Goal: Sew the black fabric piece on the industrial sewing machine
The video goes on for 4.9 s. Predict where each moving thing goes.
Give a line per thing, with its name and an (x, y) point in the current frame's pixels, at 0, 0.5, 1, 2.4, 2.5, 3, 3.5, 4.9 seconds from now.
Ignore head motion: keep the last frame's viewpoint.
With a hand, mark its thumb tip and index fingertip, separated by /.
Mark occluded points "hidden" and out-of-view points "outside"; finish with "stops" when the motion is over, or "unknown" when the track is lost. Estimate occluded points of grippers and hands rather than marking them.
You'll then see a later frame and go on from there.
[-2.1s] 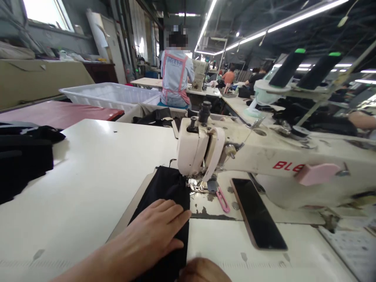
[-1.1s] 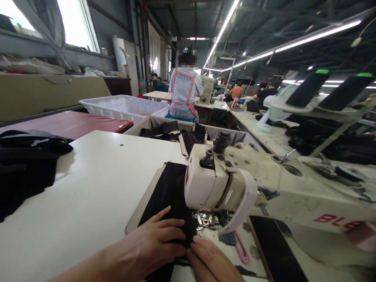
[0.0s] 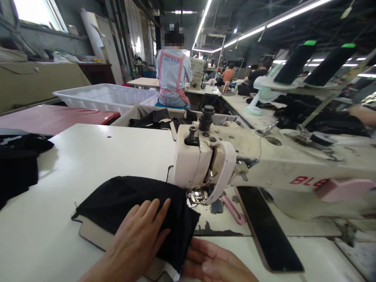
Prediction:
black fabric piece with beige panel: (132, 215) (131, 214) (132, 214) (126, 213) (127, 213) (126, 212) (124, 212) (129, 198)
left hand: (161, 226)/(169, 202) outside/(189, 229) (191, 210)/(197, 210) (179, 201)/(183, 205) (180, 200)/(184, 204) (181, 199)/(185, 201) unknown

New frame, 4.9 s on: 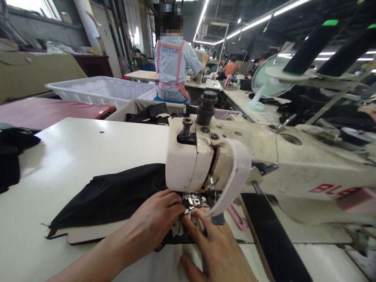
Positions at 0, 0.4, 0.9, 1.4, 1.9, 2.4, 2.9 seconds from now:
left hand: (181, 215)/(186, 216) (182, 213)/(184, 221) (182, 209)/(183, 217) (181, 206)/(182, 215) (181, 207)/(182, 217) (180, 192)/(182, 202) (181, 192)/(183, 199)
right hand: (184, 259)/(183, 217) (191, 254)/(182, 220) (198, 244)/(185, 212) (205, 237)/(188, 212) (203, 235)/(186, 210) (202, 231)/(189, 213) (202, 232)/(189, 211)

